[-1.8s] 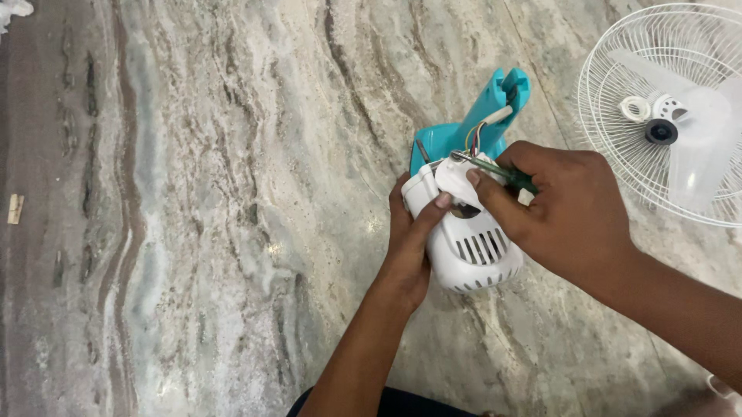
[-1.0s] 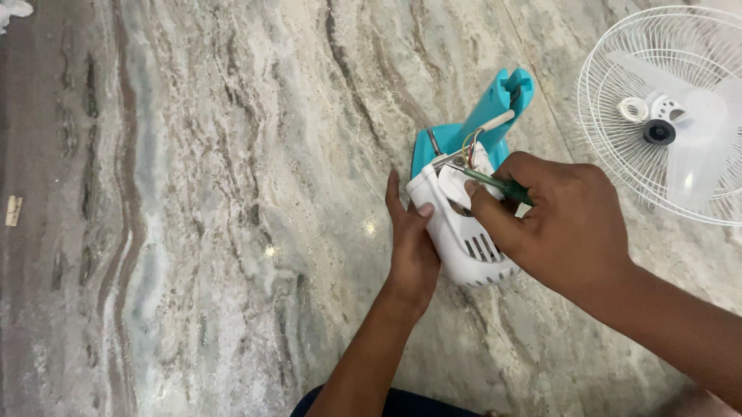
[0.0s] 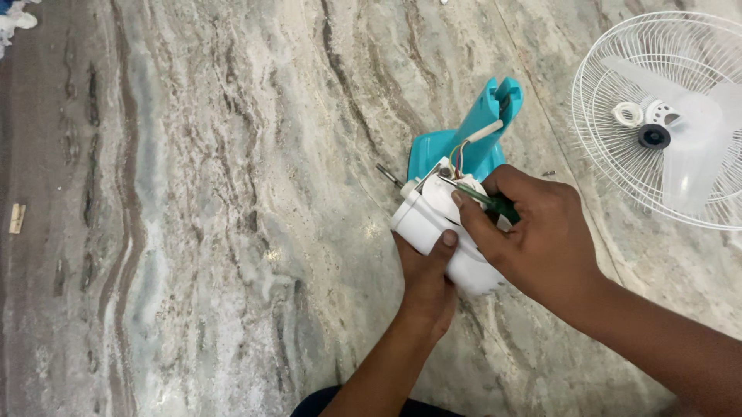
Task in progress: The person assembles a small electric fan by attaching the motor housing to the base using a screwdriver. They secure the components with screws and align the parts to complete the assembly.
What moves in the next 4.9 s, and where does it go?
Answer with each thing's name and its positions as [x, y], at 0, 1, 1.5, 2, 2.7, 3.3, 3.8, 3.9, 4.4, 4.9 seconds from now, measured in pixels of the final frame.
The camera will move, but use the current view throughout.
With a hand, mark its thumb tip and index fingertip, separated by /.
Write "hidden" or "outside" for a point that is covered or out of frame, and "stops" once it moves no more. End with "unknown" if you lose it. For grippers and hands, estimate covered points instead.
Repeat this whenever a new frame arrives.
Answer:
white fan motor housing: [448, 234] [342, 201] [355, 206] [355, 201] [375, 284] [390, 285] [484, 240] [531, 253] [572, 229] [573, 133]
teal fan base: [466, 144] [466, 144] [466, 144] [450, 218] [528, 298] [722, 393] stops
green-handled screwdriver: [482, 198] [585, 198] [536, 123] [449, 124] [505, 132] [549, 138] [555, 187] [578, 207] [584, 201] [590, 196]
left hand: [456, 231]/[418, 203] [330, 195]/[302, 178] [305, 201]/[332, 176] [312, 198]/[341, 173] [423, 282]/[283, 225] [428, 308]/[283, 221] [394, 222]/[526, 354] [440, 242]/[548, 384] [431, 199]/[597, 367] [553, 235]/[599, 32]
right hand: [462, 203]/[488, 206] [572, 198]/[560, 206] [488, 167]/[501, 90] [451, 188]/[429, 131] [488, 233]/[487, 196] [520, 170]/[500, 129] [526, 234]/[493, 157] [569, 279]/[506, 151] [655, 248]/[539, 155] [611, 141]/[558, 134]

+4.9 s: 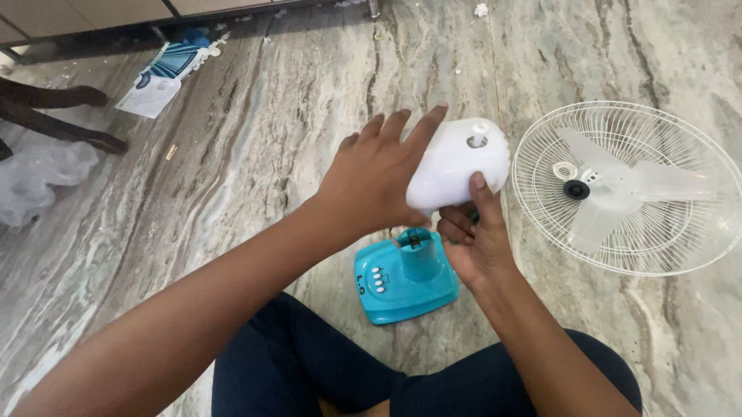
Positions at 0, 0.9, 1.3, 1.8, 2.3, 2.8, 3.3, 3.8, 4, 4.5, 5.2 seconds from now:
white fan motor housing: [450, 164] [318, 140] [291, 178] [296, 185] [311, 182] [328, 165] [297, 167] [289, 168] [284, 172] [294, 182] [297, 182]
teal fan base: [408, 276] [391, 285] [382, 285] [384, 288] [382, 287] [383, 276] [403, 288] [421, 302] stops
green-handled screwdriver: [473, 215] [412, 240] [406, 232] [400, 234] [411, 225] [402, 220] [401, 224] [390, 229] stops
left hand: [424, 223]/[441, 106] [342, 199]/[263, 130] [330, 223]/[241, 178] [321, 245]/[243, 171] [328, 238]/[265, 161] [339, 218]/[286, 141] [315, 220]/[250, 154] [305, 219]/[242, 155] [304, 214]/[242, 157] [305, 229]/[260, 163] [308, 226]/[257, 171]
right hand: [477, 176]/[467, 172] [389, 263]/[379, 232] [370, 241]/[374, 220] [375, 245]/[375, 232] [388, 258]/[383, 227] [384, 233]/[375, 203] [382, 238]/[367, 200] [379, 244]/[360, 205] [376, 245]/[359, 206] [378, 250]/[369, 217] [360, 258]/[370, 208]

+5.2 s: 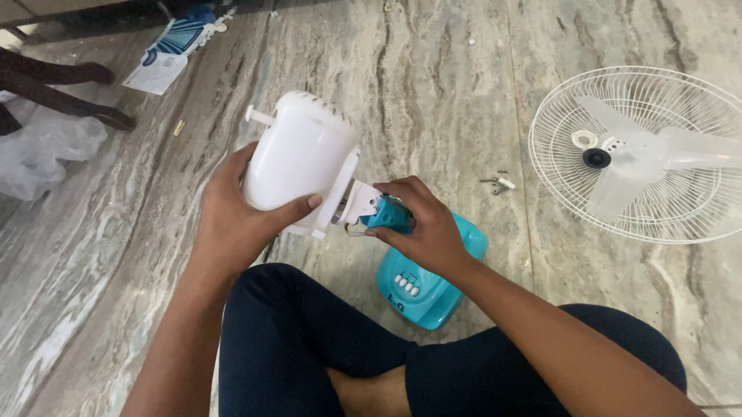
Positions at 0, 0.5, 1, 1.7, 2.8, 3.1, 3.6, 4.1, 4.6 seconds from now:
white fan motor housing: [300, 160] [302, 159] [309, 165] [349, 156] [362, 151] [357, 149] [337, 148] [329, 149] [362, 161]
teal fan base: [429, 278] [427, 277] [387, 283] [387, 272] [382, 267] [380, 266] [372, 270] [375, 266] [382, 270]
green-handled screwdriver: [397, 204] hidden hidden [402, 200] [394, 199] [390, 196] [370, 205] [377, 210] [395, 206]
left hand: [312, 203]/[261, 151] [313, 209]/[259, 146] [325, 219]/[262, 153] [359, 206]/[297, 131] [366, 206]/[311, 122] [360, 205]/[305, 121] [344, 199]/[287, 122] [337, 199]/[277, 130] [365, 210]/[311, 137]
right hand: [367, 236]/[375, 185] [373, 231]/[380, 192] [370, 248]/[376, 192] [377, 210]/[370, 199] [375, 206]/[364, 194] [372, 204]/[361, 192] [349, 238]/[358, 194] [355, 216]/[351, 199] [378, 217]/[367, 203]

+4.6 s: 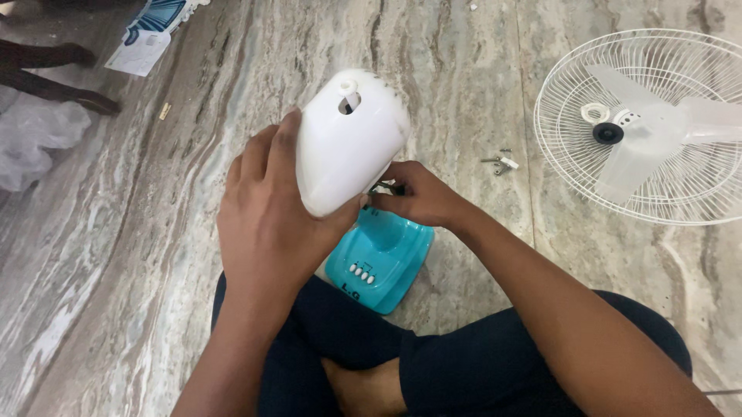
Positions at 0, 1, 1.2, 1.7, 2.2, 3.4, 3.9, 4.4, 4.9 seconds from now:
white fan motor housing: [351, 140] [299, 139] [301, 155] [319, 158] [327, 158] [331, 163] stops
teal fan base: [379, 255] [440, 282] [478, 285] [450, 279] [444, 284] [436, 274] stops
green-handled screwdriver: [392, 188] hidden hidden hidden hidden [528, 134] [516, 171] [509, 169] [490, 124]
long metal bolt: [488, 161] [488, 161] [488, 161] [488, 161] [488, 161] [488, 161] [488, 161] [489, 167] [450, 132]
left hand: [356, 196]/[291, 113] [311, 179]/[269, 125] [306, 182]/[283, 150] [314, 182]/[301, 151] [317, 179]/[308, 150] [322, 184]/[313, 154] stops
right hand: [374, 199]/[362, 184] [389, 238]/[385, 182] [398, 239]/[392, 182] [402, 242]/[399, 186] [401, 246]/[407, 188] [494, 148]/[509, 136] [508, 182]/[505, 165] [503, 179]/[508, 169] [469, 146]/[473, 138]

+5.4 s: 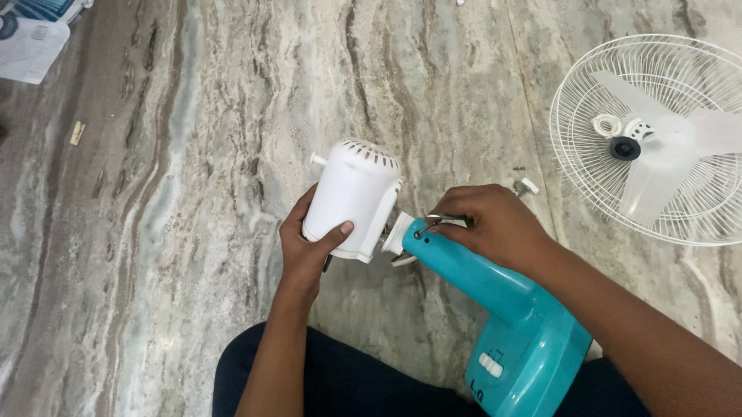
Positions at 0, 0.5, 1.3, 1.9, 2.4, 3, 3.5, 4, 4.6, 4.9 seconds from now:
white fan motor housing: [352, 199] [353, 199] [355, 200] [354, 201] [353, 199] [354, 200] [345, 194] [406, 165] [387, 195] [362, 190]
teal fan base: [522, 324] [522, 324] [522, 324] [522, 324] [522, 324] [525, 331] [512, 326] [429, 246] [438, 252] [434, 241]
green-handled screwdriver: [454, 219] [426, 232] [430, 236] [447, 212] [452, 211] [444, 223] [436, 212] [445, 204] [457, 195] [454, 194]
left hand: [352, 224]/[326, 187] [353, 224]/[329, 184] [355, 225]/[329, 186] [355, 224]/[327, 187] [354, 223]/[329, 185] [354, 227]/[326, 184] [345, 230]/[312, 180] [405, 236]/[358, 143] [380, 240]/[340, 161] [414, 256]/[353, 233]
right hand: [435, 232]/[433, 218] [429, 243]/[415, 231] [426, 246]/[425, 235] [450, 238]/[436, 206] [445, 226]/[444, 212] [424, 247]/[433, 229] [420, 235]/[425, 215] [439, 211]/[445, 181] [440, 206]/[447, 169] [437, 198]/[448, 163]

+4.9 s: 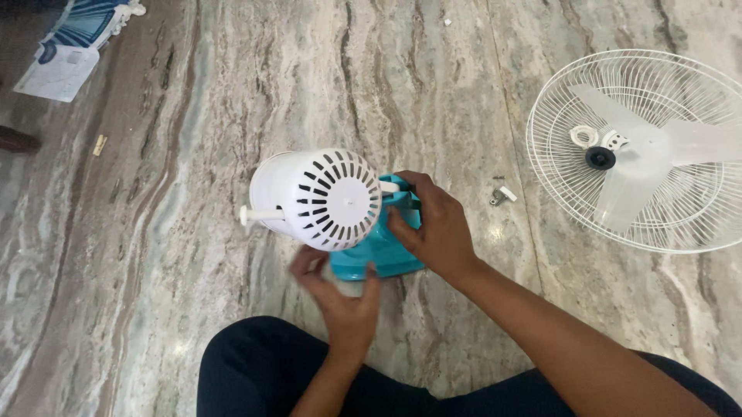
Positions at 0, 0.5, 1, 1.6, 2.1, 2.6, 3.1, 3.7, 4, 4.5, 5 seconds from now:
white fan motor housing: [317, 198] [297, 176] [298, 83] [298, 80] [296, 82] [299, 82] [350, 98] stops
teal fan base: [378, 249] [354, 224] [370, 184] [372, 171] [365, 168] [365, 169] [395, 191] stops
green-handled screwdriver: [406, 204] [397, 205] [470, 183] [512, 185] [492, 195] [477, 174] [448, 180] [442, 185] [441, 187] [439, 191] [435, 194]
small metal nut: [494, 202] [494, 202] [494, 202] [494, 202] [477, 194] [458, 186] [400, 181] stops
left hand: [372, 262]/[309, 239] [382, 200]/[377, 187] [366, 202]/[355, 161] [367, 174]/[319, 155] [368, 175]/[322, 161] [369, 177]/[324, 167] [402, 201]/[362, 181] stops
right hand: [390, 207]/[400, 174] [375, 203]/[397, 173] [459, 195]/[466, 192] [522, 201]/[515, 195] [492, 207]/[498, 203] [457, 187]/[462, 184] [405, 186]/[404, 174] [402, 192]/[400, 176] stops

